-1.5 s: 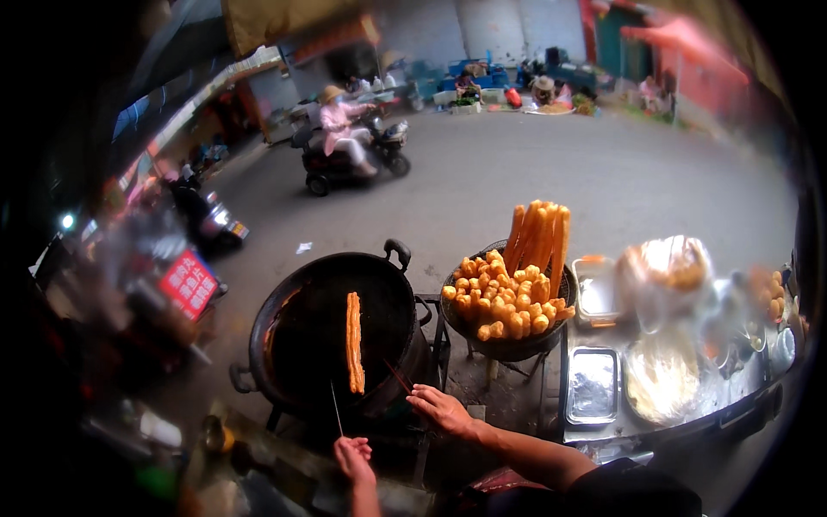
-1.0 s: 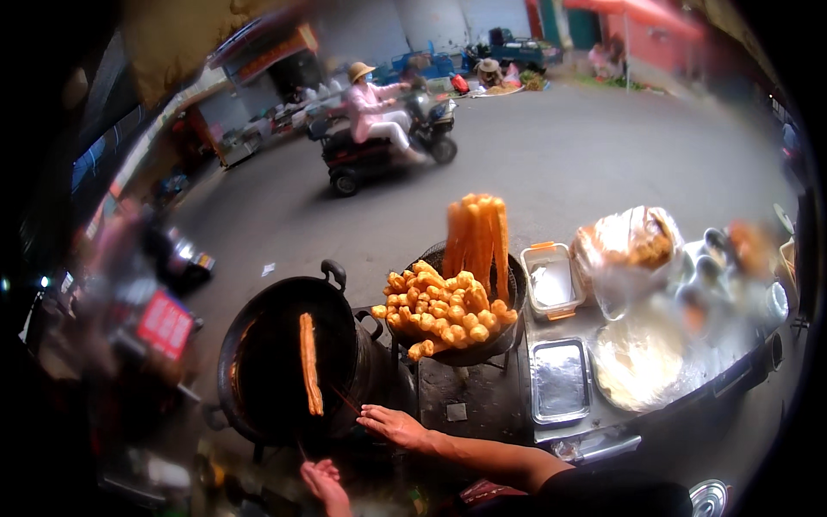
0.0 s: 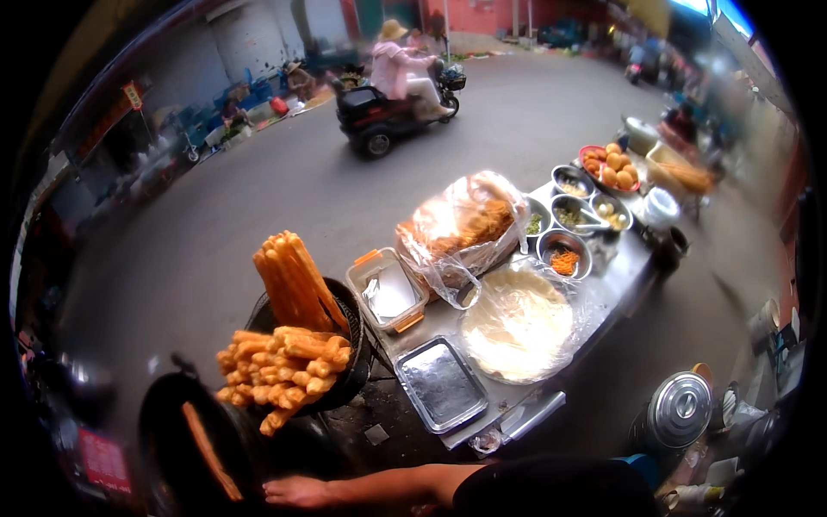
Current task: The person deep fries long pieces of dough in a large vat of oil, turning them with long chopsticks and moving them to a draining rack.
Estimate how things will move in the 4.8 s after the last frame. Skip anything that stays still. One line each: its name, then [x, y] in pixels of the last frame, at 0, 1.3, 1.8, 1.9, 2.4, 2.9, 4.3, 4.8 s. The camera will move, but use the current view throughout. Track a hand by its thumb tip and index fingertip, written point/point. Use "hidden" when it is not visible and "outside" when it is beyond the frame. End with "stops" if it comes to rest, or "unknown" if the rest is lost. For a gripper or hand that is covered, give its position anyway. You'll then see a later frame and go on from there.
long thin metal chopstick: hidden hidden hidden hidden hidden outside [252, 511] outside
dark metal tongs: hidden hidden hidden hidden hidden [255, 487] [213, 460] [226, 472]
left hand: outside outside outside outside outside outside [252, 514]/[250, 507] outside/[249, 515]
right hand: [283, 503]/[270, 498] [277, 513]/[270, 509] [293, 504]/[275, 498] [293, 506]/[275, 499] [287, 506]/[268, 501] [296, 507]/[273, 500] [228, 461]/[225, 458] [231, 468]/[228, 465]

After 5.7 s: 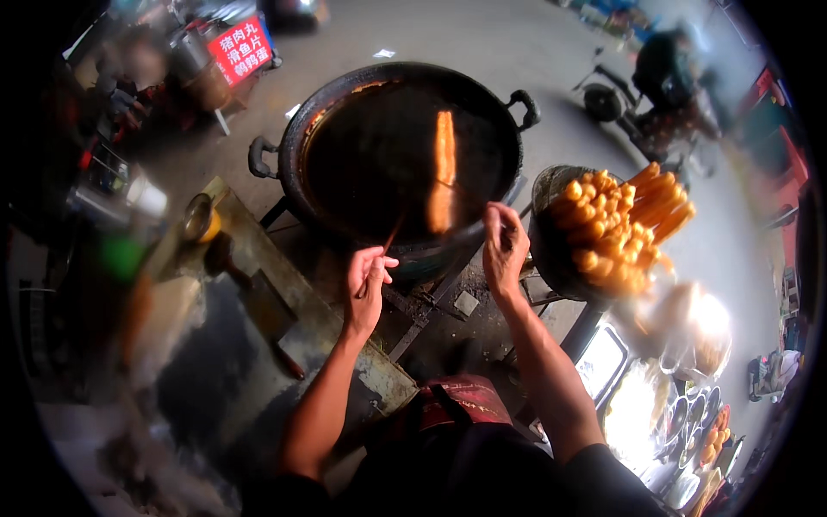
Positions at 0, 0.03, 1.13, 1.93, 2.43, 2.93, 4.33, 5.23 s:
long golden fried dough stick: [445, 172] [443, 174] [436, 163] [432, 162] [433, 162] [439, 165] [462, 162] [462, 162]
dark metal tongs: [465, 195] [465, 195] [444, 194] [441, 201] [443, 201] [453, 203] [471, 225] [462, 228]
left hand: [379, 261]/[384, 253] [379, 261]/[384, 253] [380, 262]/[385, 256] [388, 277]/[390, 266] [385, 282]/[386, 272] [366, 283]/[379, 279] [360, 285]/[380, 301] [371, 289]/[382, 310]
right hand: [492, 212]/[490, 208] [493, 210]/[491, 206] [457, 213]/[457, 207] [452, 235]/[449, 227] [461, 235]/[459, 226] [472, 245]/[473, 235] [466, 286]/[463, 265] [455, 291]/[456, 257]

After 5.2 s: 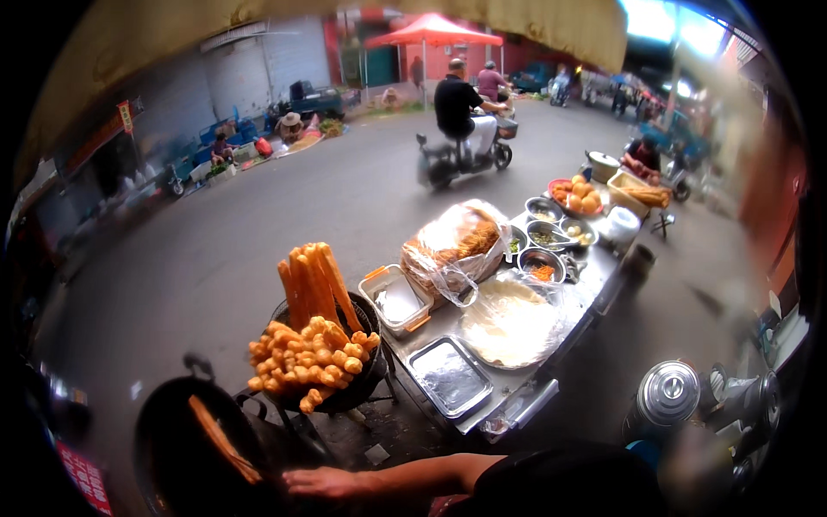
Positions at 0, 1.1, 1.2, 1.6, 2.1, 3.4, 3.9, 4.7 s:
dark metal tongs: [267, 474] hidden hidden hidden hidden [232, 445] [234, 461] [235, 471]
right hand: [317, 500]/[292, 486] [311, 496]/[296, 490] [312, 496]/[297, 491] [314, 497]/[301, 493] [314, 497]/[299, 492] [256, 445]/[253, 440] [249, 462]/[245, 459] [254, 471]/[250, 468]

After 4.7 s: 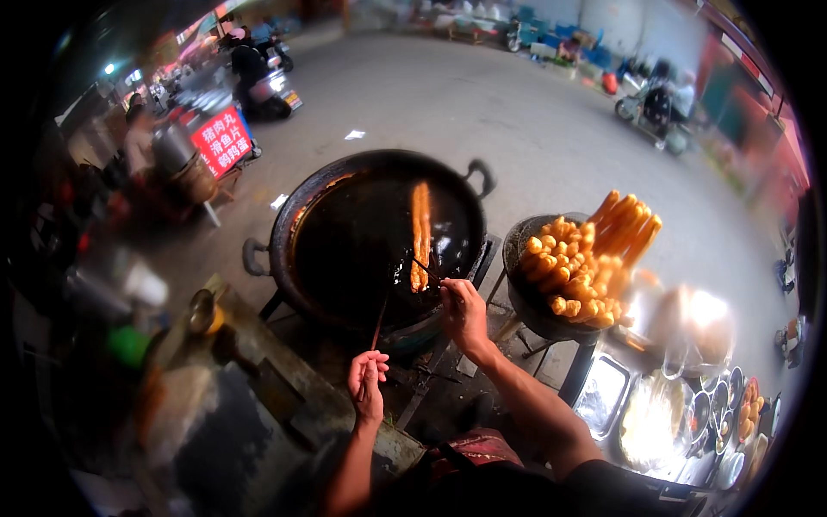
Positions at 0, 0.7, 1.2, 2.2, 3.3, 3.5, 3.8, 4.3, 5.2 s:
dark metal tongs: [429, 273] [433, 286] [433, 290] [454, 307] stops
left hand: [371, 361]/[378, 353] [361, 364]/[375, 356] [361, 366]/[375, 364] [365, 370]/[376, 374] stops
right hand: [444, 290]/[445, 284] [452, 309]/[452, 304] [454, 314]/[453, 308] [468, 348]/[462, 341] [462, 349]/[456, 341] stops

